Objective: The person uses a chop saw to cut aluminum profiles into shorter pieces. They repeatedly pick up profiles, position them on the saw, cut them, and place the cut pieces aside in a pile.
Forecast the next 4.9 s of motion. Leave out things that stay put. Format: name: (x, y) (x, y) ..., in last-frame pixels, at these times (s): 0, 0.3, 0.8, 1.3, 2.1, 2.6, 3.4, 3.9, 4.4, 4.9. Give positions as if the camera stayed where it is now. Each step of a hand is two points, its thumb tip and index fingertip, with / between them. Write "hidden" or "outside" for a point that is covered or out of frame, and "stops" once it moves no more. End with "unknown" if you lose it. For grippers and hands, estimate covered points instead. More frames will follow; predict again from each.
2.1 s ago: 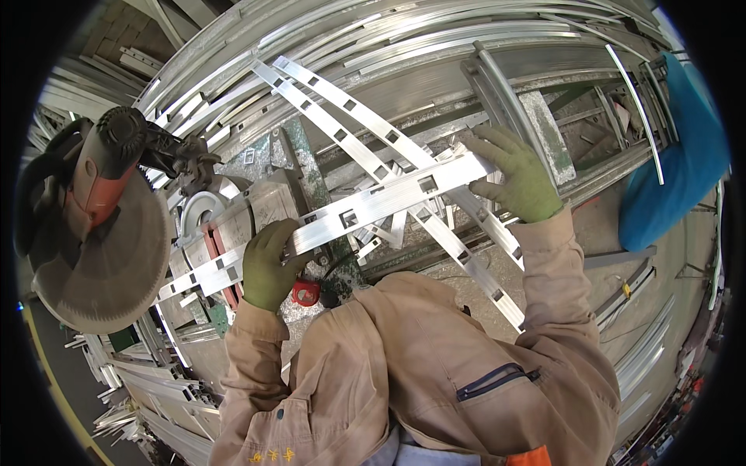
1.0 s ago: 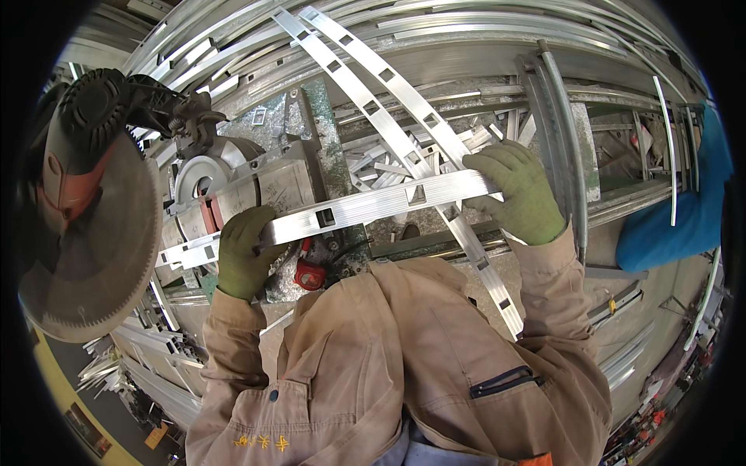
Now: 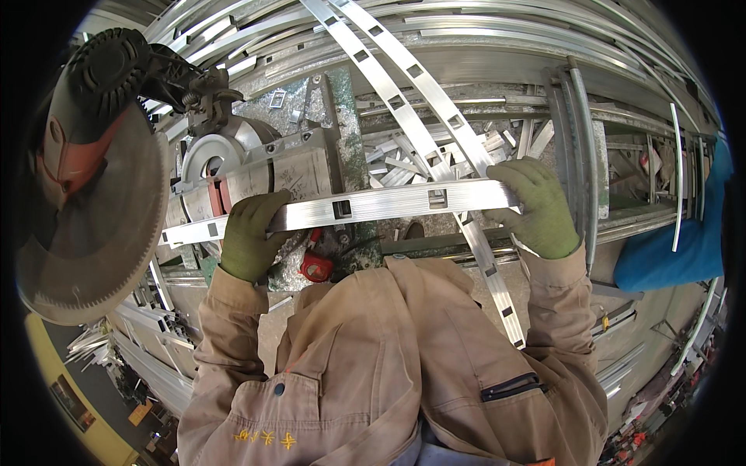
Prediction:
short aluminum profile with four square holes: (340, 209) (340, 209) (389, 199) (333, 181) (352, 201) (328, 187) (317, 164) (336, 181) (335, 189) (288, 283)
long aluminum profile with square holes: (198, 232) (198, 232) (191, 229) (171, 229) (194, 222) (214, 217) (214, 196) (233, 202) (225, 225) (257, 216)
left hand: (286, 233)/(285, 196) (283, 232)/(285, 195) (272, 230)/(275, 192) (266, 221)/(260, 189) (280, 228)/(277, 195) (324, 212)/(301, 184) (332, 180)/(339, 172) (336, 193)/(329, 179) (305, 215)/(283, 184) (296, 353)/(281, 335)
right hand: (492, 213)/(491, 170) (489, 212)/(491, 169) (557, 200)/(568, 173) (545, 207)/(545, 192) (495, 190)/(472, 183) (527, 153)/(501, 151) (555, 139)/(535, 139) (552, 153)/(524, 140) (514, 225)/(516, 211) (357, 222)/(354, 162)

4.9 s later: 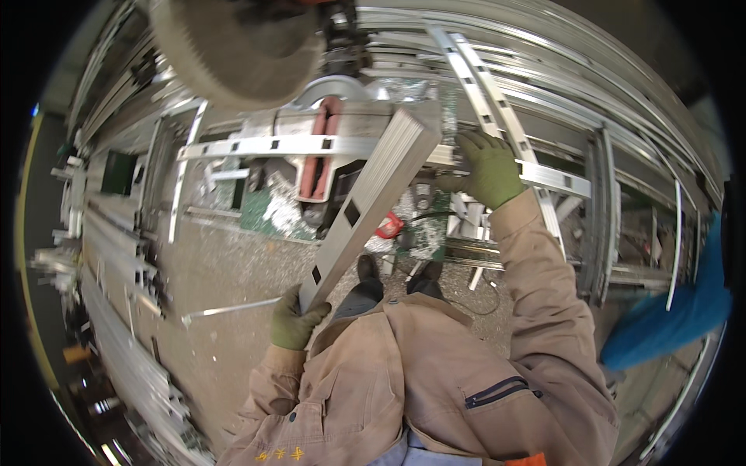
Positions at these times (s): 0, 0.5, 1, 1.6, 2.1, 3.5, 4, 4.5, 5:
short aluminum profile with four square holes: (347, 231) (217, 319) (264, 316) (300, 338) (308, 386) (391, 374) (363, 374) (229, 374) (195, 378)
long aluminum profile with square holes: (361, 148) (336, 238) (436, 327) (590, 331) (555, 221) hidden hidden hidden (527, 283)
short punched aluminum offcut: hidden hidden (343, 220) (343, 220) (343, 220) (325, 219) (313, 259) (257, 354) (270, 378)
left hand: (325, 306)/(311, 286) (257, 347)/(265, 333) (270, 329)/(283, 325) (311, 352)/(319, 348) (324, 405)/(328, 405) (388, 398)/(377, 406) (367, 395)/(365, 405) (251, 386)/(250, 388) (223, 388)/(218, 374)
right hand: (444, 183)/(458, 136) (453, 279)/(470, 250) (523, 432)/(543, 420) (572, 369)/(580, 365) (576, 258)/(593, 250) (368, 213)/(363, 197) (361, 256)/(359, 243) (329, 333)/(307, 319) (367, 343)/(338, 335)

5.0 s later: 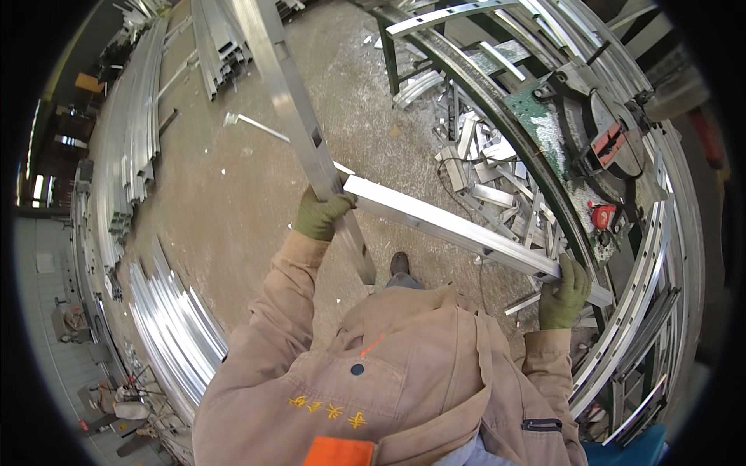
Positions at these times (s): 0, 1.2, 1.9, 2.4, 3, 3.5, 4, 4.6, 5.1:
short aluminum profile with four square holes: (312, 151) (498, 131) (509, 186) (541, 124) (541, 147) (563, 272) (566, 266) (594, 205) (586, 186)
short punched aluminum offcut: (478, 239) (546, 157) (528, 214) (577, 145) (575, 208) (597, 292) (608, 333) (655, 347) (660, 346)
left hand: (351, 197)/(352, 178) (504, 142)/(513, 163) (547, 96)/(547, 98) (558, 169)/(553, 161) (540, 225)/(550, 170) (504, 309)/(532, 252) (518, 318)/(530, 276) (592, 238)/(576, 216) (613, 172)/(591, 177)
right hand: (554, 280)/(564, 255) (518, 232)/(520, 202) (542, 159)/(526, 143) (533, 227)/(527, 201) (557, 270)/(583, 256) (581, 310)/(602, 296) (612, 303)/(595, 262) (661, 317)/(647, 268) (687, 303)/(684, 254)

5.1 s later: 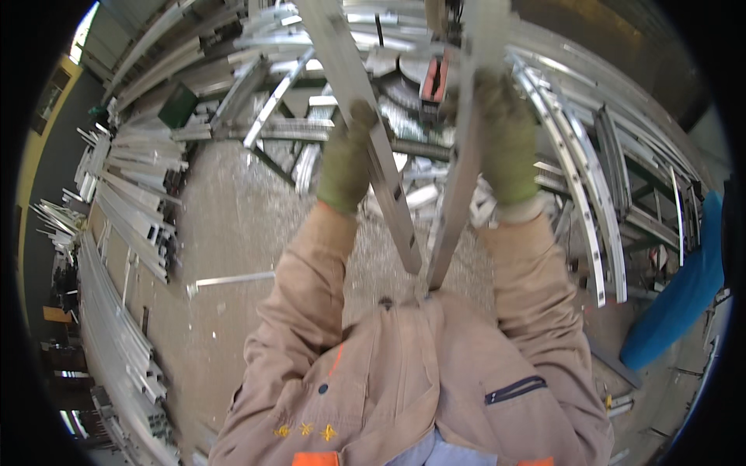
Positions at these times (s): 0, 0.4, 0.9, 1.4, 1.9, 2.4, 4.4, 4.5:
short aluminum profile with four square holes: (367, 128) (311, 150) (344, 183) (367, 167) (364, 168) (364, 169) (313, 127) (312, 128)
short punched aluminum offcut: (471, 128) (556, 172) (457, 184) (404, 161) (391, 165) (388, 167) (343, 107) (343, 107)
left hand: (362, 104)/(375, 119) (271, 104)/(301, 100) (338, 159)/(355, 166) (350, 118)/(366, 122) (347, 116)/(362, 118) (348, 119)/(361, 123) (316, 139)/(353, 133) (314, 139)/(354, 133)
right hand: (489, 85)/(468, 72) (601, 78)/(570, 68) (457, 252)/(448, 251) (421, 195)/(413, 201) (412, 204)/(406, 199) (406, 210)/(402, 196) (396, 213)/(398, 191) (396, 215)/(398, 191)

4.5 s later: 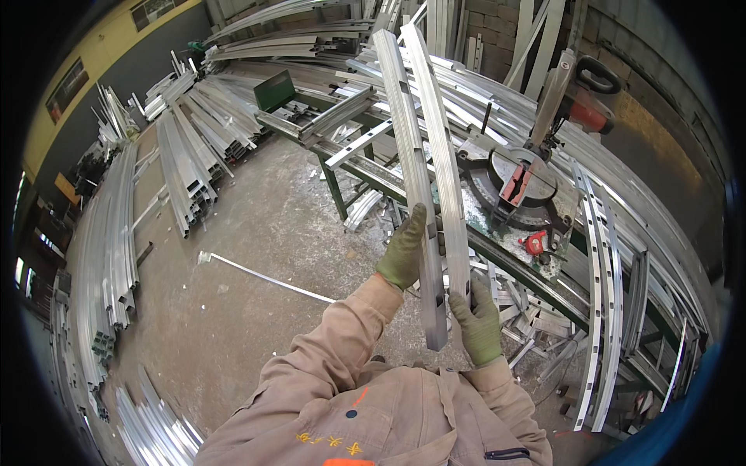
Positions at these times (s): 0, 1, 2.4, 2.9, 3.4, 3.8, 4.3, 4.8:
short aluminum profile with four square holes: (418, 192) (365, 280) (396, 351) (396, 345) (369, 320) (350, 254) (350, 200) (355, 199)
short punched aluminum offcut: (449, 186) (387, 264) (507, 285) (508, 285) hidden hidden hidden hidden
short punched aluminum offcut: hidden hidden (492, 279) (490, 281) (458, 307) (396, 244) (380, 191) (381, 191)
left hand: (420, 204)/(447, 212) (373, 278)/(380, 275) (414, 355)/(408, 356) (413, 349)/(407, 350) (386, 318)/(380, 320) (361, 259)/(368, 257) (366, 223)/(388, 216) (368, 217)/(388, 206)
right hand: (453, 295)/(459, 276) (417, 344)/(426, 323) (509, 315)/(520, 308) (493, 313)/(498, 313) (481, 353)/(472, 358) (437, 329)/(427, 338) (412, 302)/(406, 295) (415, 300)/(412, 290)

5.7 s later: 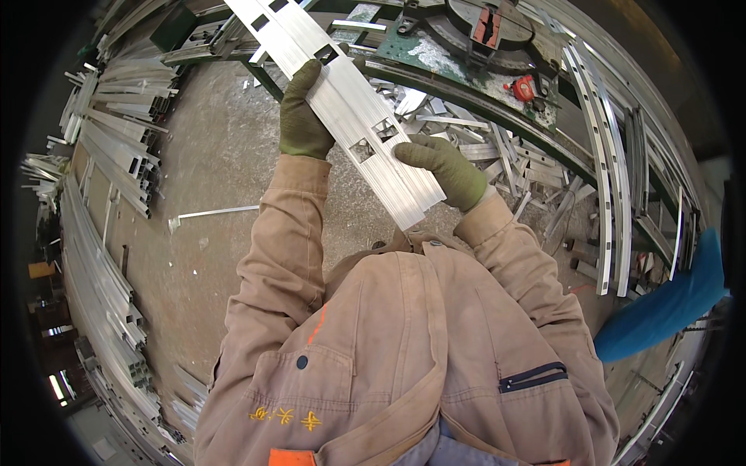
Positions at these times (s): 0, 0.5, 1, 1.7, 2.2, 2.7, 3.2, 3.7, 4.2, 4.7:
short aluminum profile with four square holes: (312, 99) (251, 177) (257, 210) (271, 196) (260, 218) (254, 206) (363, 149) (442, 157) (469, 167) (450, 160)
short punched aluminum offcut: (350, 87) (431, 194) (498, 205) (530, 175) (502, 194) hidden hidden hidden hidden hidden
left hand: (311, 65)/(332, 53) (263, 169)/(261, 165) (270, 204)/(267, 203) (288, 198)/(286, 199) (282, 221)/(281, 223) (276, 205)/(276, 209) (346, 119)/(362, 117) (364, 79)/(385, 85) (443, 134)/(450, 142) (402, 124)/(408, 131)
right hand: (394, 145)/(380, 153) (459, 248)/(463, 241) (491, 248)/(496, 247) (529, 209)/(534, 206) (513, 224)/(525, 221) (494, 239)/(509, 232) (463, 226)/(484, 186) (508, 246)/(512, 232) (530, 244)/(534, 231) (537, 240)/(541, 216)

